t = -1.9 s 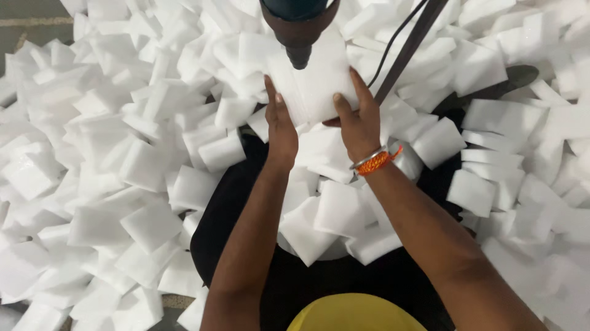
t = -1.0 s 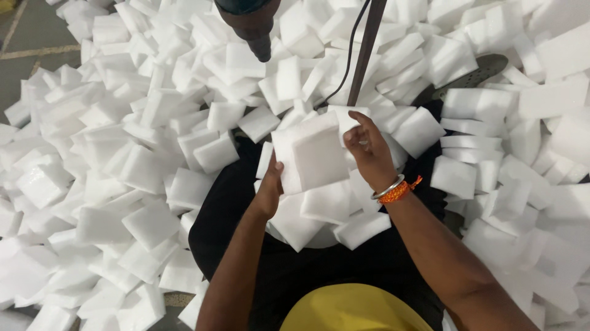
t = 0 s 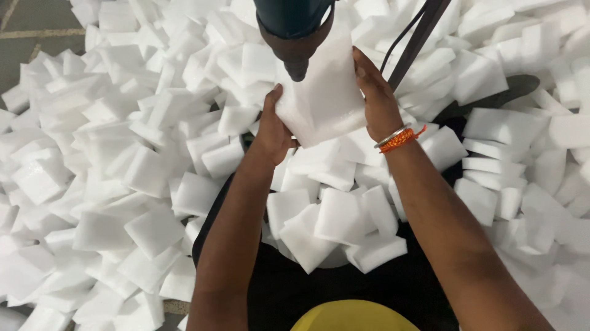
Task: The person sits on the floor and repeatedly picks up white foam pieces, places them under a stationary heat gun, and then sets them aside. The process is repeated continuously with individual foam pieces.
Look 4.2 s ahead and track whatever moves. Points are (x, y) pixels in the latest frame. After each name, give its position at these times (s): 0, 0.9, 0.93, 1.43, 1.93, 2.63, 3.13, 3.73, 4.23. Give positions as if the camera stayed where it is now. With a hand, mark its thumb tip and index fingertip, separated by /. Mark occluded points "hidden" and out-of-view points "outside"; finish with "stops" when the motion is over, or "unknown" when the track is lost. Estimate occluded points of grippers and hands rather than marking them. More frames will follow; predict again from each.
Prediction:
white foam corner assembly: (323, 92) (320, 142) (318, 146) (222, 256) hidden hidden hidden hidden hidden
white foam square: (340, 217) (340, 217) (340, 217) (340, 217) (340, 217) (349, 242) (287, 263) (344, 274) (344, 273)
white L-shaped foam piece: (493, 172) (493, 172) (493, 172) (493, 172) (493, 172) (493, 172) (493, 172) (493, 172) (549, 182)
left hand: (277, 88)/(298, 94) (290, 149)/(295, 139) (290, 155)/(293, 145) (192, 279)/(191, 272) unknown
right hand: (358, 68)/(351, 48) (347, 136)/(351, 111) (345, 143)/(350, 116) (288, 256)/(287, 223) (338, 240)/(340, 226) (371, 266)/(377, 250) (378, 259)/(383, 238) (509, 180)/(541, 165) (522, 193)/(551, 200)

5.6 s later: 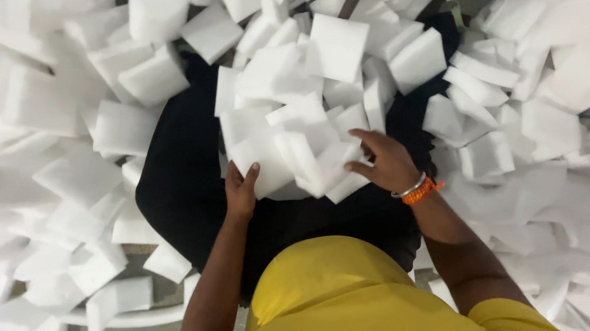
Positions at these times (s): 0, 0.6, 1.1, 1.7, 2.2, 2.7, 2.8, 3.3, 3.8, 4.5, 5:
white foam square: (261, 164) (260, 160) (261, 179) (261, 173) (265, 179) (262, 176) (262, 173) (258, 171) (257, 138) outside outside
white L-shaped foam piece: (320, 162) (335, 160) (307, 173) (315, 169) (310, 156) (306, 154) (305, 155) (308, 162) (301, 120) outside outside
left hand: (257, 164)/(248, 155) (258, 169)/(242, 153) (257, 185)/(259, 153) (255, 170)/(244, 147) (257, 182)/(253, 150) (277, 192)/(258, 143) (274, 185)/(250, 140) (274, 178)/(246, 130) (243, 126)/(250, 112) outside outside
right hand: (346, 167)/(350, 134) (328, 183)/(348, 148) (320, 187)/(333, 147) (334, 172)/(341, 136) (321, 169)/(337, 132) (323, 163)/(333, 126) (322, 164)/(331, 127) (329, 167)/(334, 132) (321, 115)/(316, 91) outside outside

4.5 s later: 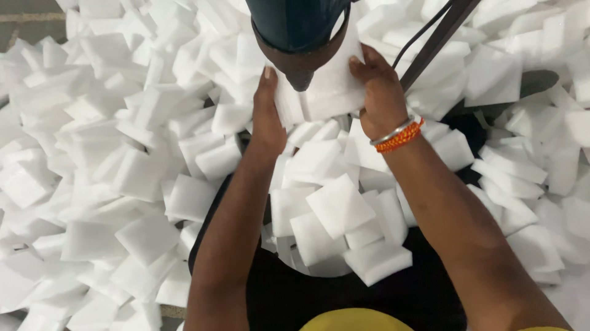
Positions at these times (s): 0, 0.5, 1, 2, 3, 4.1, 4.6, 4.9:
white foam square: (287, 94) (287, 111) (295, 166) (294, 220) (304, 176) (292, 112) (304, 181) (311, 195)
white L-shaped foam piece: (332, 81) (324, 105) (327, 158) (329, 210) (341, 171) (330, 105) (342, 175) (350, 181)
left hand: (268, 73)/(282, 58) (272, 98)/(266, 71) (286, 158)/(283, 132) (311, 241)/(289, 191) (304, 171)/(292, 145) (280, 101)/(275, 81) (304, 191)/(283, 152) (324, 230)/(291, 172)
right hand: (352, 61)/(345, 44) (343, 90)/(344, 69) (345, 153)/(344, 131) (363, 220)/(356, 177) (358, 164)/(366, 134) (342, 97)/(353, 65) (358, 163)/(353, 141) (381, 160)/(357, 156)

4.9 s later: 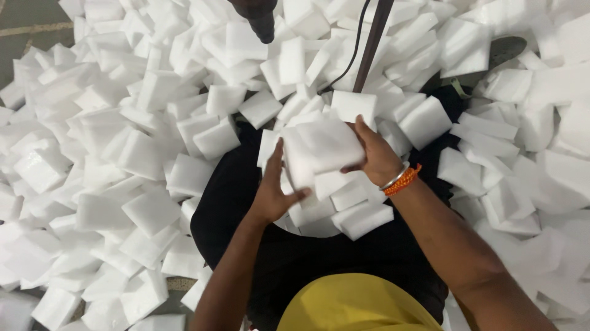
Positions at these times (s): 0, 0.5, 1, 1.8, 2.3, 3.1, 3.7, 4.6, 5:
white foam square: (297, 161) (297, 156) (277, 114) (271, 83) (267, 47) (271, 139) (150, 289) hidden hidden
white L-shaped foam piece: (332, 145) (333, 149) (312, 102) (308, 74) (303, 40) (309, 133) (188, 265) hidden hidden
left hand: (309, 189)/(278, 142) (301, 188)/(284, 132) (277, 111)/(275, 92) (267, 91)/(263, 63) (243, 29)/(242, 15) (291, 167)/(270, 128) (152, 285)/(144, 286) (350, 197)/(337, 153) (348, 200)/(330, 161)
right hand: (359, 122)/(338, 124) (345, 120)/(342, 107) (330, 115)/(340, 80) (326, 99)/(340, 44) (313, 24)/outside (317, 153)/(329, 100) (333, 194)/(330, 177) (399, 216)/(398, 209) (511, 189)/(541, 172)

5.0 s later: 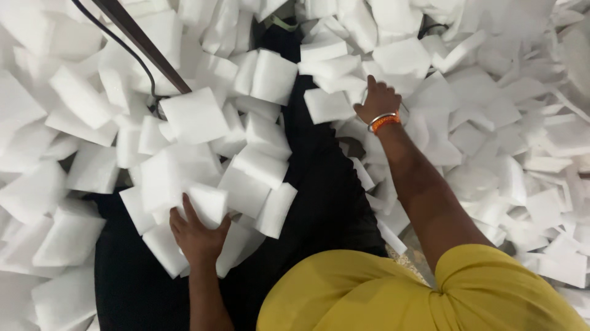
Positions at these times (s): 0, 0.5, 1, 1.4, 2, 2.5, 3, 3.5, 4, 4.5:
white foam square: (207, 204) (213, 210) (201, 219) (183, 286) (157, 311) (135, 322) (135, 323) (75, 242) outside outside
white L-shaped foam piece: (376, 92) (348, 88) (253, 162) (119, 319) outside outside outside outside outside outside
white L-shaped foam piece: (339, 81) (339, 81) (298, 77) (251, 122) stops
left hand: (231, 219)/(184, 196) (237, 222)/(192, 200) (230, 231)/(181, 208) (200, 306)/(195, 272) outside/(177, 282) (171, 326)/(130, 284) outside/(125, 281) (49, 247)/(79, 213) outside outside
right hand: (354, 107)/(366, 78) (334, 97)/(338, 79) (312, 112)/(320, 81) (237, 219)/(232, 179) (230, 274)/(218, 241) (211, 302)/(193, 249) (204, 283)/(189, 240) (115, 203)/(100, 171) outside outside

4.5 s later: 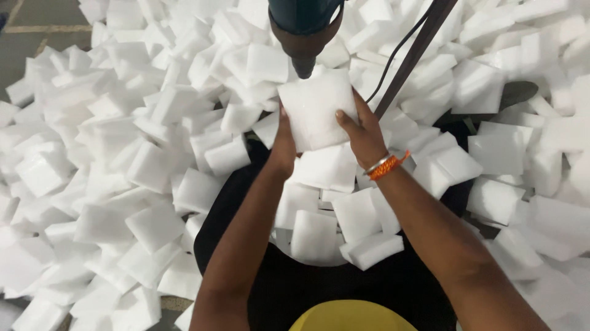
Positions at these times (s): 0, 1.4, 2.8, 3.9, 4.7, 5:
white foam square: (293, 116) (308, 201) (310, 70) (329, 183) (310, 98) (306, 91)
white L-shaped foam piece: (327, 109) (345, 194) (346, 69) (364, 168) (342, 95) (338, 84)
left hand: (280, 111)/(289, 102) (311, 199)/(301, 169) (287, 38)/(292, 18) (344, 220)/(311, 157) (308, 93)/(300, 79) (303, 81)/(298, 67)
right hand: (335, 112)/(342, 85) (358, 206)/(372, 168) (356, 46)/(372, 8) (381, 156)/(367, 152) (368, 57)/(355, 53) (355, 47)/(347, 40)

